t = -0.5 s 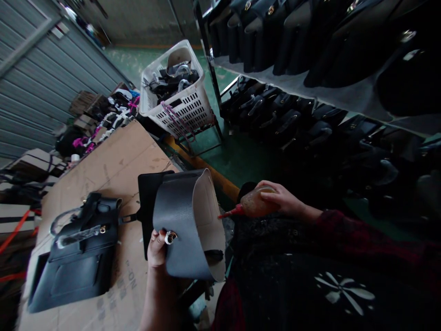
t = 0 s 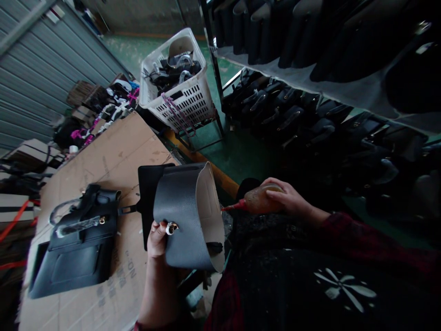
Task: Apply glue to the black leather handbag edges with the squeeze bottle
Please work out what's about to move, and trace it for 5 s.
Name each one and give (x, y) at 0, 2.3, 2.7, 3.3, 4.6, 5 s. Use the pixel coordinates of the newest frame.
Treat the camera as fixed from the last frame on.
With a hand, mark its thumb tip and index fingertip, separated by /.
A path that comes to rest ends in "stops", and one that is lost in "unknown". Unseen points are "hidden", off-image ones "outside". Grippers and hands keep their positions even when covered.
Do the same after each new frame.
glue squeeze bottle with red nozzle: (260, 200) (278, 188) (265, 179) (244, 168) (250, 178) (247, 178)
black leather handbag with open flap: (182, 217) hidden (171, 199) stops
right hand: (264, 194)/(261, 191) (289, 176)/(279, 176) (272, 170)/(267, 169) (248, 160)/(248, 159) (256, 169)/(253, 170) (254, 169)/(252, 171)

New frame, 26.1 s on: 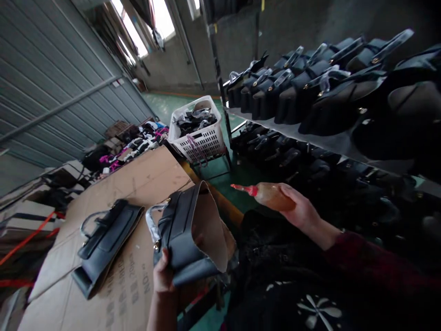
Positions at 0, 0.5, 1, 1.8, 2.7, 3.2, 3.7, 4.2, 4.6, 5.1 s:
glue squeeze bottle with red nozzle: (271, 196) (263, 195) (256, 189) (264, 195) (258, 201) (266, 214) (261, 212) (269, 234) (266, 212) (265, 220)
black leather handbag with plastic-wrapped handle: (187, 234) (192, 233) (197, 233) (198, 232) stops
right hand: (279, 187)/(271, 188) (267, 192)/(266, 187) (259, 186)/(259, 182) (266, 191)/(267, 189) (261, 193)/(260, 194) (269, 204)/(266, 206) (264, 202)/(263, 205) (270, 222)/(266, 224) (270, 203)/(268, 204) (267, 210)/(266, 212)

